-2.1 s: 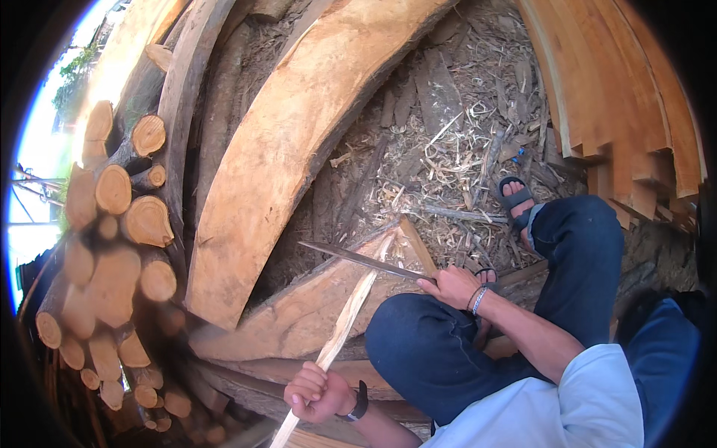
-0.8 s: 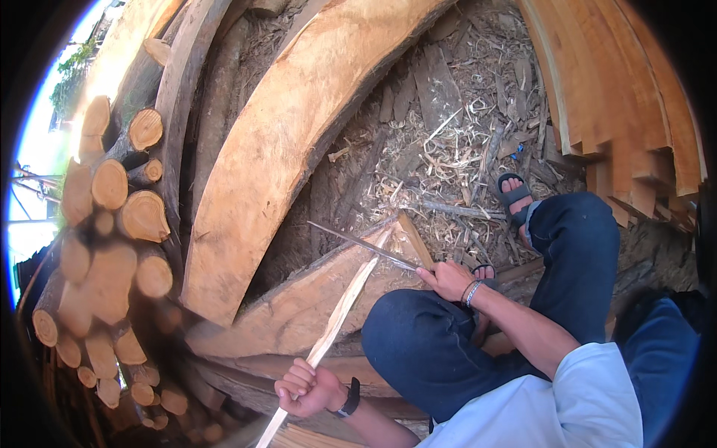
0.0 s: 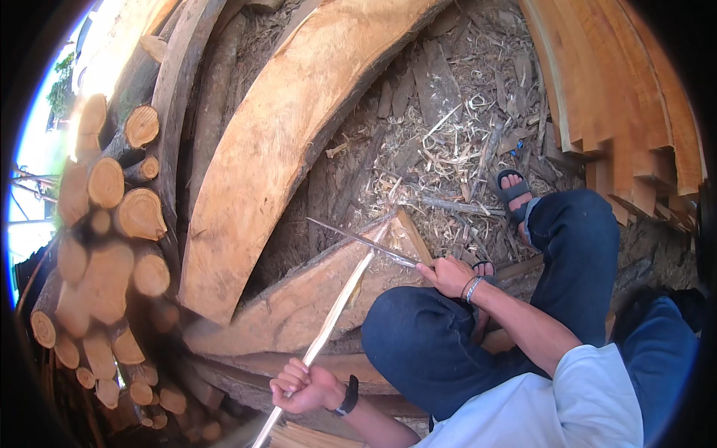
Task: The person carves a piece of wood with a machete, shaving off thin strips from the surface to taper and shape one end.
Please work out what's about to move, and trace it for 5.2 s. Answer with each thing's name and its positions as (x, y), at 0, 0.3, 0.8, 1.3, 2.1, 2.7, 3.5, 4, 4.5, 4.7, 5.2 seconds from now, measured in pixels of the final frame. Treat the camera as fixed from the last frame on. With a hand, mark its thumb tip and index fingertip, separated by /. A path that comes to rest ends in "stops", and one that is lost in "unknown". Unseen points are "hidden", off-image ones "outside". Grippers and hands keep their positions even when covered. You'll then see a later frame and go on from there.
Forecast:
left hand: (269, 386)/(293, 393) (270, 386)/(293, 393) (271, 387)/(295, 393) (275, 387)/(299, 393) (280, 386)/(304, 393) (285, 389)/(309, 395) (279, 391)/(303, 397) (277, 390)/(300, 395) stops

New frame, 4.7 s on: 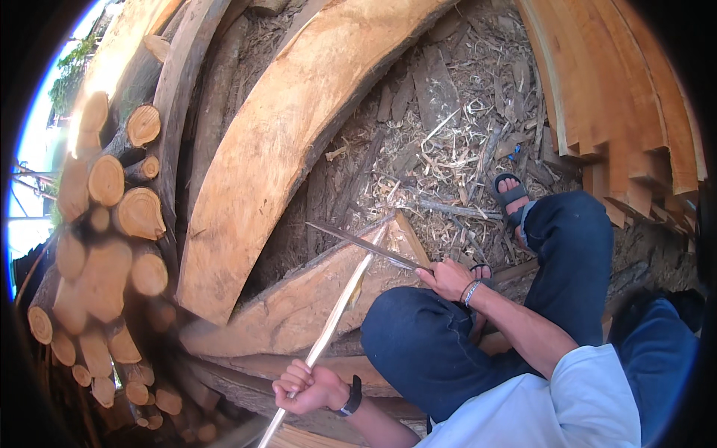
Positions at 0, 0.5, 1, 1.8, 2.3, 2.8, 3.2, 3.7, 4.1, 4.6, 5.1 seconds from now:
machete: (387, 253) (391, 248) (396, 245) (400, 241) (390, 253) (400, 244) (393, 249) (406, 240) (399, 245) (390, 253) (396, 244)
long pale wooden stick: (325, 337) (326, 336) (329, 334) (332, 333) (330, 337) (335, 335) (335, 335) (341, 332) (337, 334) (339, 342) (332, 341)
left hand: (272, 387)/(296, 393) (272, 387)/(296, 393) (275, 385)/(299, 392) (279, 386)/(303, 392) (282, 385)/(306, 393) (289, 386)/(313, 393) (290, 384)/(313, 391) (300, 386)/(321, 390) (299, 388)/(319, 392) (320, 401)/(328, 400) (315, 400)/(320, 396)

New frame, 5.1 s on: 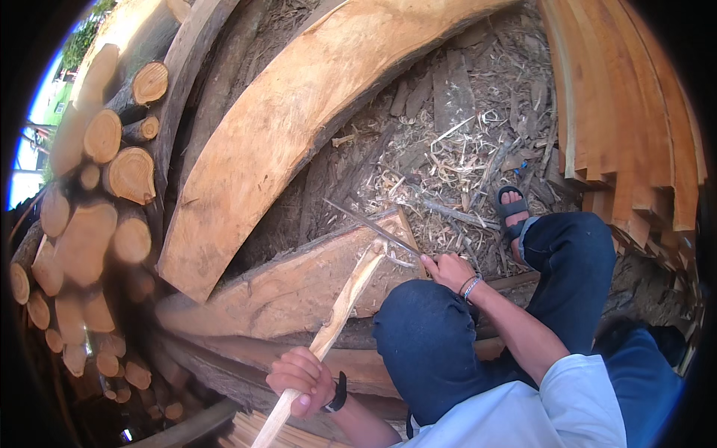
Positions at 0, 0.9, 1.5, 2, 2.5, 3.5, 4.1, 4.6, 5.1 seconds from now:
machete: (395, 240) (386, 250) (389, 247) (393, 249) (390, 257) (398, 242) (391, 248) (397, 239) (396, 234)
left hand: (306, 395)/(309, 390) (286, 391)/(293, 391) (283, 395)/(295, 398) (278, 396)/(290, 395) (277, 392)/(291, 397) stops

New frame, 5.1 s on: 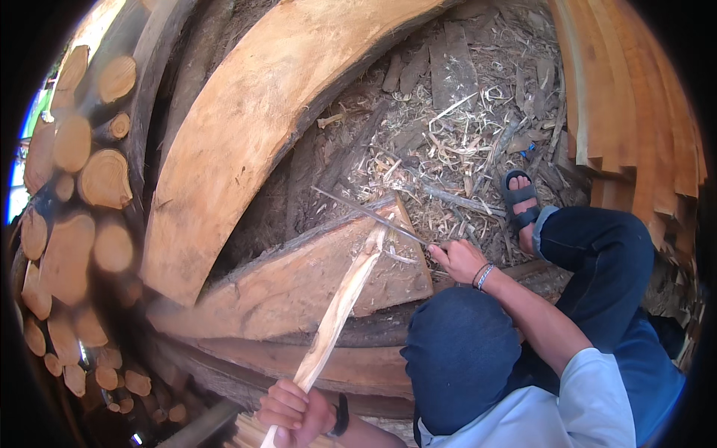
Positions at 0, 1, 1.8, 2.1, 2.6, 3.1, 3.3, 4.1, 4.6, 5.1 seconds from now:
machete: (395, 227) (380, 244) (393, 229) (381, 248) (396, 227) (401, 221) (403, 220) (385, 237) (385, 232) (387, 229)
left hand: (282, 427)/(293, 426) (281, 427)/(294, 427) (285, 433)/(299, 431) (285, 432)/(300, 430) (291, 432)/(302, 429) (290, 431)/(303, 429) (291, 431)/(304, 428) (302, 437)/(307, 430) (307, 436)/(310, 431) (300, 434)/(304, 428)

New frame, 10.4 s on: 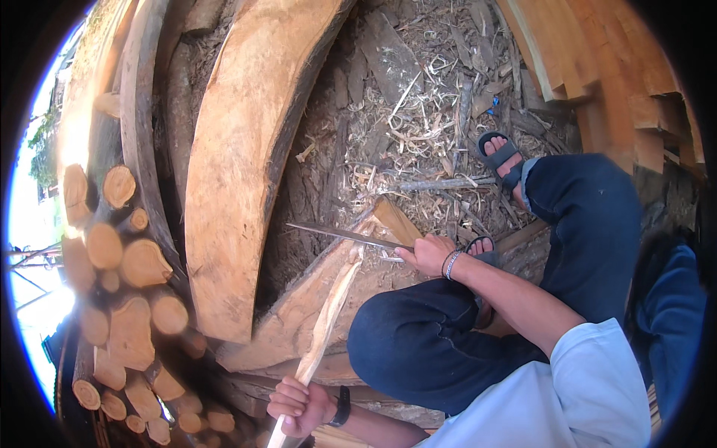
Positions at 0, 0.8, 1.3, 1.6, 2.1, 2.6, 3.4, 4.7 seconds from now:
machete: (371, 241) (373, 241) (372, 237) (375, 244) (377, 241) (379, 243) (324, 123) outside
long pale wooden stick: (318, 343) (318, 344) (316, 343) (314, 345) (314, 345) (313, 344) (235, 359) (250, 250)
left hand: (287, 416)/(297, 414) (288, 417)/(295, 415) (283, 414)/(292, 413) (281, 414)/(291, 414) (282, 414)/(290, 413) (279, 413)/(289, 413) (226, 439)/(237, 433) (215, 345)/(207, 330)
right hand: (398, 253)/(423, 263) (398, 257)/(421, 265) (395, 251)/(417, 261) (395, 255)/(419, 268) (399, 252)/(422, 264) (403, 260)/(428, 273) (338, 176)/(385, 183) (380, 37)/(395, 59)

